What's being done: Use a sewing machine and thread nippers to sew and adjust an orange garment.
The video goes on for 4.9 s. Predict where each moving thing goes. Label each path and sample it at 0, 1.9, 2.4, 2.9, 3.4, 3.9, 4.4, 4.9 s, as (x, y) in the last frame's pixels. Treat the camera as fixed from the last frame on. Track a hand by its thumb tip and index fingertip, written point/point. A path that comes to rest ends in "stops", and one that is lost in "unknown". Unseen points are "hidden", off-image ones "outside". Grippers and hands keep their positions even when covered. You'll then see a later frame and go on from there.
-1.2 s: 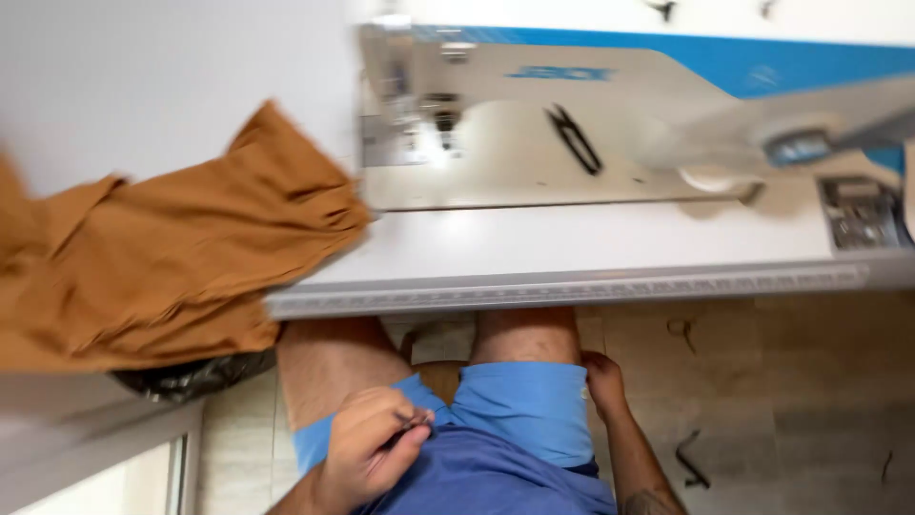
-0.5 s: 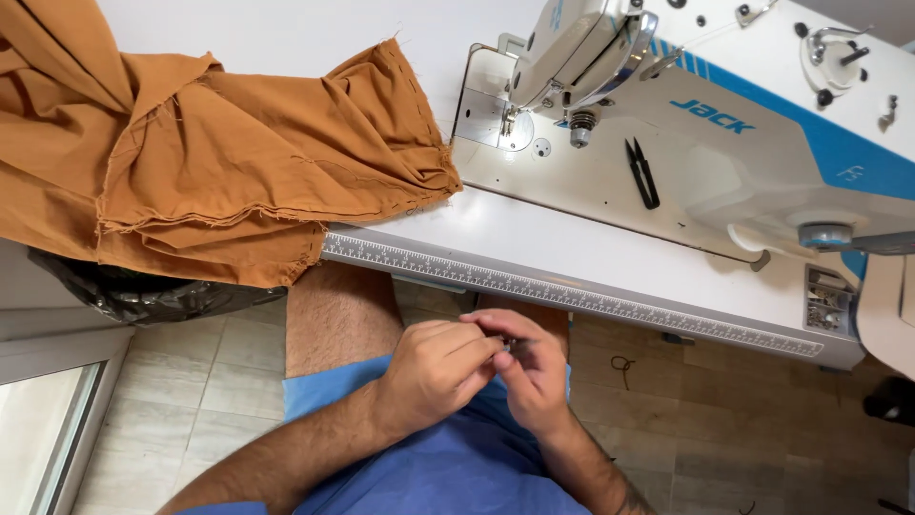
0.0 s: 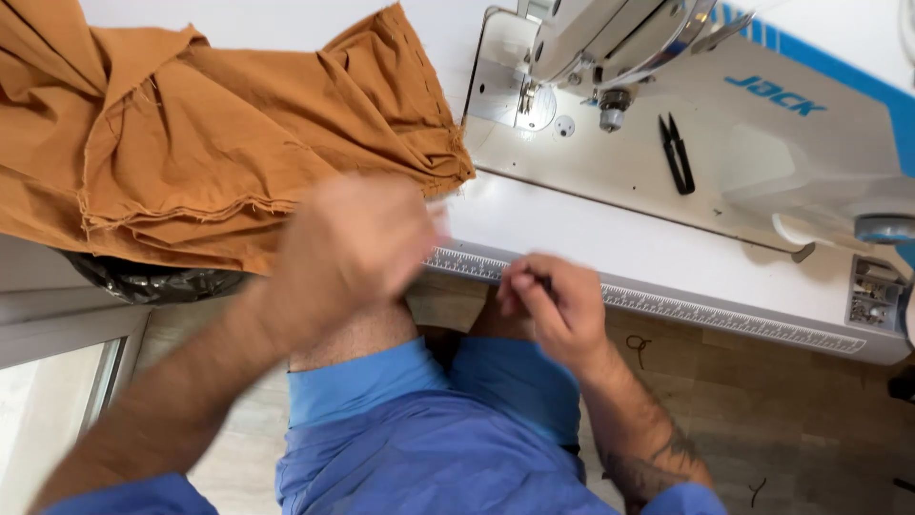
orange garment: (200, 136) (264, 181) (247, 184) (252, 186) stops
metal thread nippers: (540, 285) (468, 244) (477, 252) (485, 253) (498, 241) (485, 236) (491, 259) (490, 261)
right hand: (520, 277)/(508, 276) (467, 227)/(454, 198) (468, 230)/(454, 199) (470, 220)/(463, 204) (478, 216)/(465, 192) (490, 206)/(462, 178) (472, 218)/(470, 209) (476, 220)/(476, 211)

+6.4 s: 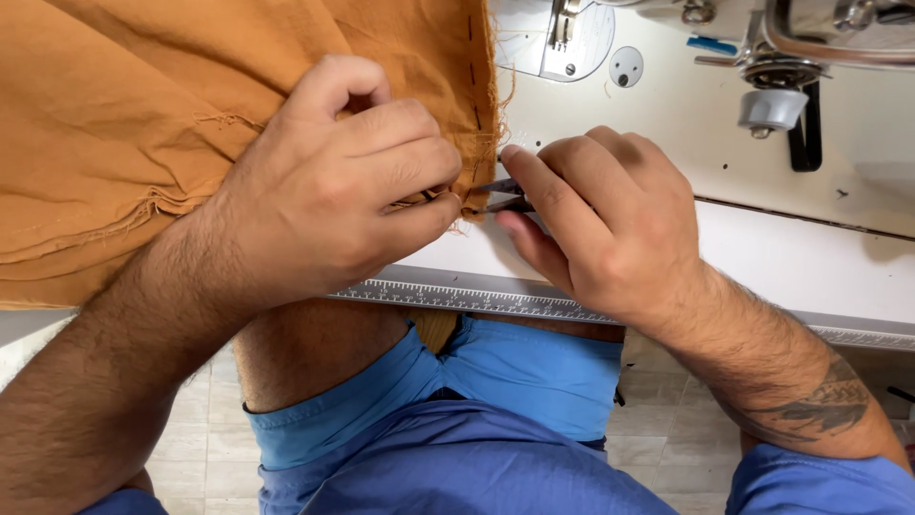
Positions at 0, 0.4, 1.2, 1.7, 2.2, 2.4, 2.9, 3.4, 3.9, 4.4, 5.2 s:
orange garment: (179, 107) (183, 109) (198, 101) (180, 97) (154, 69) (147, 68) (150, 68) (160, 68) (167, 102) (173, 99) (165, 112)
metal thread nippers: (512, 196) (507, 197) (488, 195) (497, 317) (500, 299) (504, 301) (508, 305) (510, 304) (550, 179) (520, 152) (526, 146)
left hand: (430, 223)/(442, 202) (432, 226)/(446, 203) (428, 221)/(447, 198) (445, 205)/(458, 189) (465, 137)/(463, 129) (478, 140)/(465, 121) (474, 112)/(472, 104) (479, 106)/(458, 101) (474, 186)/(485, 123) (468, 193)/(486, 120) (471, 195)/(490, 113)
right hand: (508, 215)/(512, 154) (501, 206)/(514, 158) (494, 200)/(510, 169) (486, 264)/(508, 250) (490, 242)/(495, 210) (487, 247)/(492, 209) (491, 252)/(493, 220) (493, 250)/(494, 222) (521, 203)/(552, 145) (513, 172)/(535, 124) (519, 164)/(544, 117)

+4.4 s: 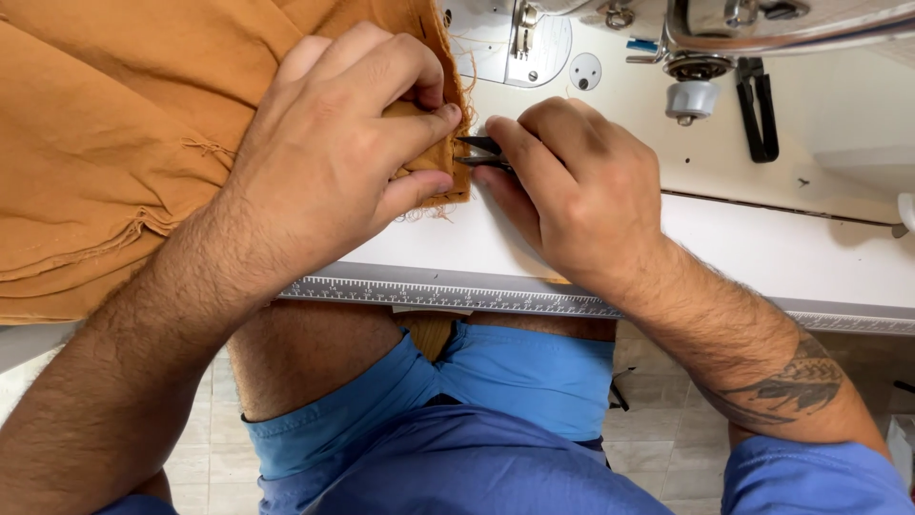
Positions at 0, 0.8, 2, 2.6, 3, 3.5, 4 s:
orange garment: (164, 114) (157, 126) (164, 106) (143, 80) (131, 72) (120, 74) (114, 64)
metal thread nippers: (489, 153) (495, 147) (505, 275) (505, 277) (505, 289) (486, 286) (486, 286)
left hand: (442, 193)/(453, 124) (445, 194)/(455, 118) (472, 162)/(464, 139) (435, 26)/(424, 11) (443, 133)/(435, 65) (446, 114)/(428, 79) (443, 55)/(434, 51)
right hand: (484, 172)/(500, 127) (490, 165)/(507, 120) (475, 240)/(481, 218) (478, 240)/(483, 219) (482, 250)/(492, 233) (477, 238)/(474, 207) (478, 238)/(476, 214)

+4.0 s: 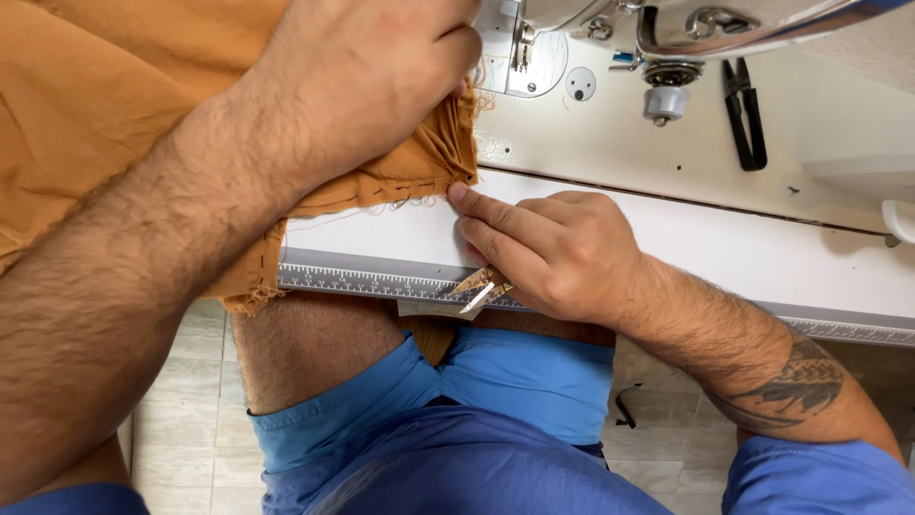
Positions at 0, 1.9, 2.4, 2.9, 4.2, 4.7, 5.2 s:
orange garment: (136, 79) (272, 124) (228, 131) (177, 139) (173, 0) (116, 17) (101, 21)
metal thread nippers: (483, 285) (494, 289) (495, 287) (479, 241) (492, 248) (504, 239) (479, 229)
left hand: (440, 67)/(431, 63) outside unknown
right hand: (475, 239)/(472, 216) (485, 256)/(473, 226) (489, 228)/(486, 207) (498, 194)/(480, 176) (507, 213)/(493, 186) (519, 200)/(515, 178) (488, 191)/(506, 174)

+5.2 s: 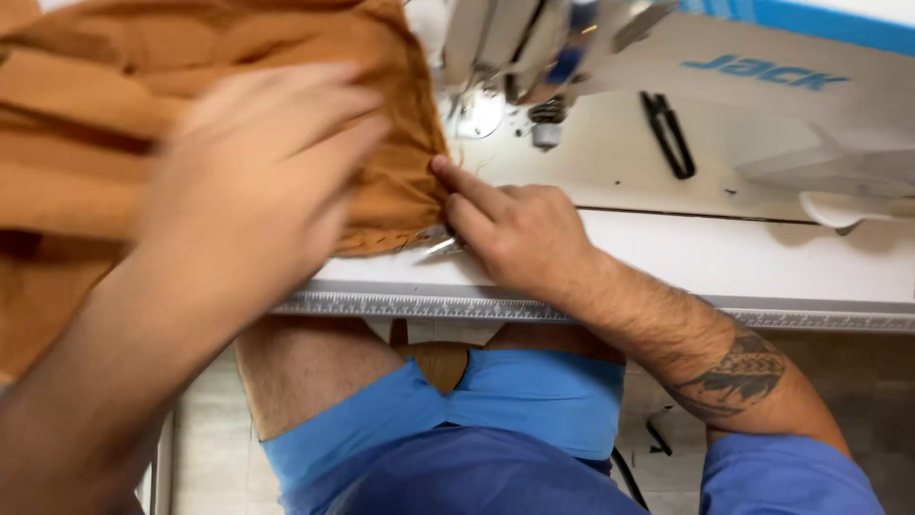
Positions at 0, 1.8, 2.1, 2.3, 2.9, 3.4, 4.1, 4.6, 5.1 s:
orange garment: (157, 129) (142, 147) (168, 124) (194, 118) (207, 129) (208, 138) (220, 146) (219, 157) (221, 158)
metal thread nippers: (445, 248) (441, 242) (577, 151) (580, 150) (590, 148) (598, 146) (529, 163) (475, 176) (456, 166)
right hand: (453, 218)/(467, 202) (448, 226)/(443, 201) (558, 169)/(579, 139) (557, 160)/(575, 128) (460, 198)/(462, 179) (453, 184)/(458, 167) (571, 154)/(574, 131) (501, 179)/(496, 169) (481, 183)/(474, 157)

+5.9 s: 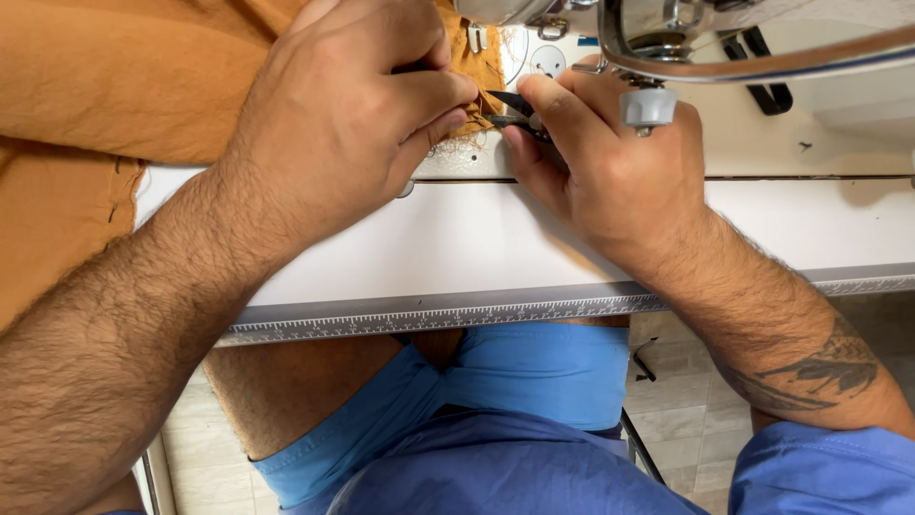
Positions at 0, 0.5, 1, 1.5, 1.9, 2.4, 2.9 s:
orange garment: (157, 100) (157, 102) (134, 99) (121, 101) (133, 100) (143, 103) (147, 107)

